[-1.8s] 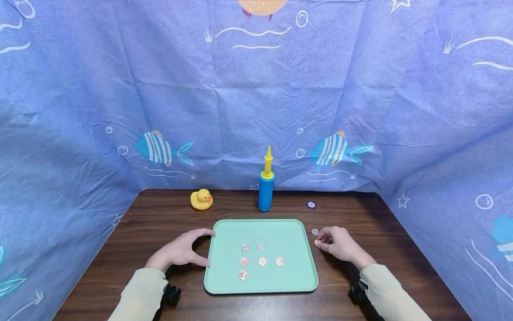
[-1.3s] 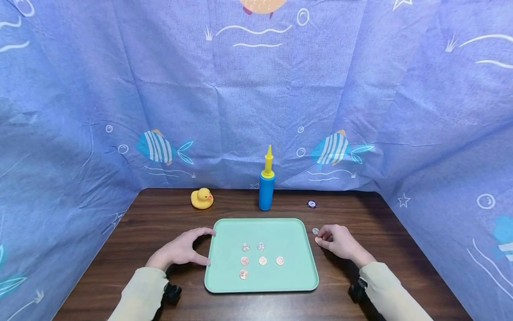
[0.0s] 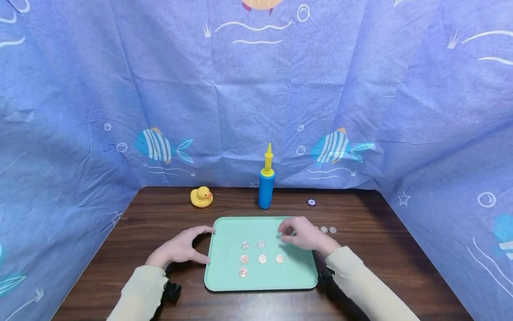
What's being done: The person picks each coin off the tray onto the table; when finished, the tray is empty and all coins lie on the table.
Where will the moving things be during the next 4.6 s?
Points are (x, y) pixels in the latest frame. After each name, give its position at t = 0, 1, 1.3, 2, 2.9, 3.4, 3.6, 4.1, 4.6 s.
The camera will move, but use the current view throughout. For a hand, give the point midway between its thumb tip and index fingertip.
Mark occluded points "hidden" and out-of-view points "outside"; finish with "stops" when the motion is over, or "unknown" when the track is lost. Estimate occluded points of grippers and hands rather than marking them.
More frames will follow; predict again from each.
silver coin: (261, 244) (260, 245) (259, 244) (259, 245) (270, 243) (290, 236) (299, 234) (319, 237) (329, 240)
right hand: (280, 238) (256, 247) (255, 247) (258, 248) (269, 244) (291, 236) (300, 235) (320, 238) (331, 241)

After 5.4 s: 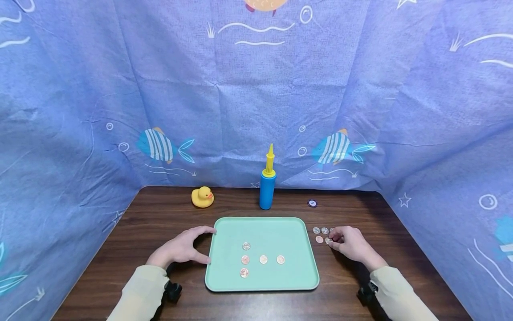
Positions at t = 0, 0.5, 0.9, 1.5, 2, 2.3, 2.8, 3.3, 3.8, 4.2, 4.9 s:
right hand: (331, 243) (330, 243) (330, 241) (311, 236) (284, 235) (266, 239) (246, 247) (242, 250) stops

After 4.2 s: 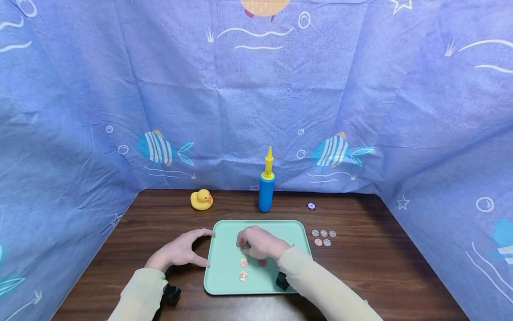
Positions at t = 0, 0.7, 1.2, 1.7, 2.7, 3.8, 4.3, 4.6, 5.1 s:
silver coin: (243, 249) (242, 249) (243, 249) (252, 249) (291, 240) (336, 242) stops
right hand: (240, 252) (240, 252) (241, 252) (249, 251) (290, 241) (337, 243) stops

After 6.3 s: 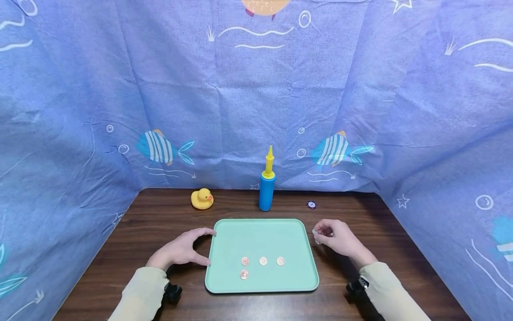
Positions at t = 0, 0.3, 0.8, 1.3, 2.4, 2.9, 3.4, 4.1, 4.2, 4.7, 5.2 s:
copper coin: (281, 260) (281, 260) (281, 260) (281, 260) (280, 261) (279, 259) (280, 259) (280, 258) (280, 258) (280, 257) (293, 251)
right hand: (316, 237) (302, 240) (284, 253) (278, 263) (278, 263) (279, 263) (279, 264) (279, 263) (279, 263) (280, 261) (293, 253)

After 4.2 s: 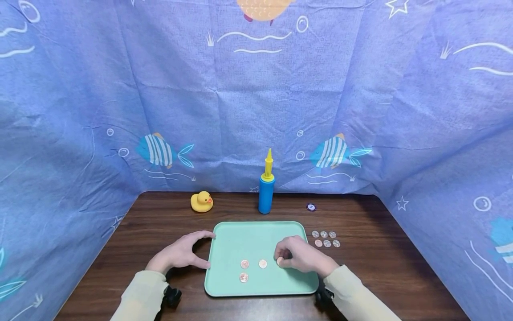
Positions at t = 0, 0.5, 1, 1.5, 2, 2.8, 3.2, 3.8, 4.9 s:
copper coin: (280, 260) (280, 259) (293, 253) (310, 248) (318, 255) (322, 256) (322, 254) (322, 252) hidden
right hand: (279, 265) (279, 263) (292, 255) (309, 252) (318, 257) (323, 257) (323, 258) (322, 256) (305, 249)

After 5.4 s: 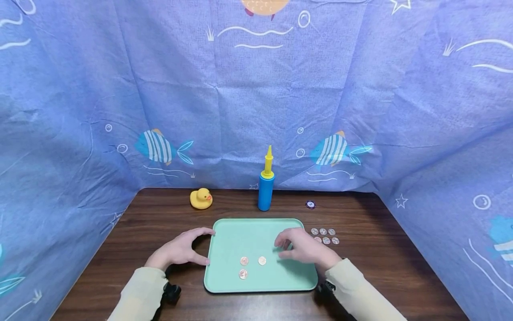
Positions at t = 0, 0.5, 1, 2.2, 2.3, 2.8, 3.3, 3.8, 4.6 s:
copper coin: (262, 260) (262, 260) (261, 261) (264, 261) (264, 261) (276, 255) (293, 249) (311, 247) (329, 253)
right hand: (278, 254) (259, 265) (258, 265) (261, 266) (262, 266) (274, 259) (292, 251) (311, 250) (330, 254)

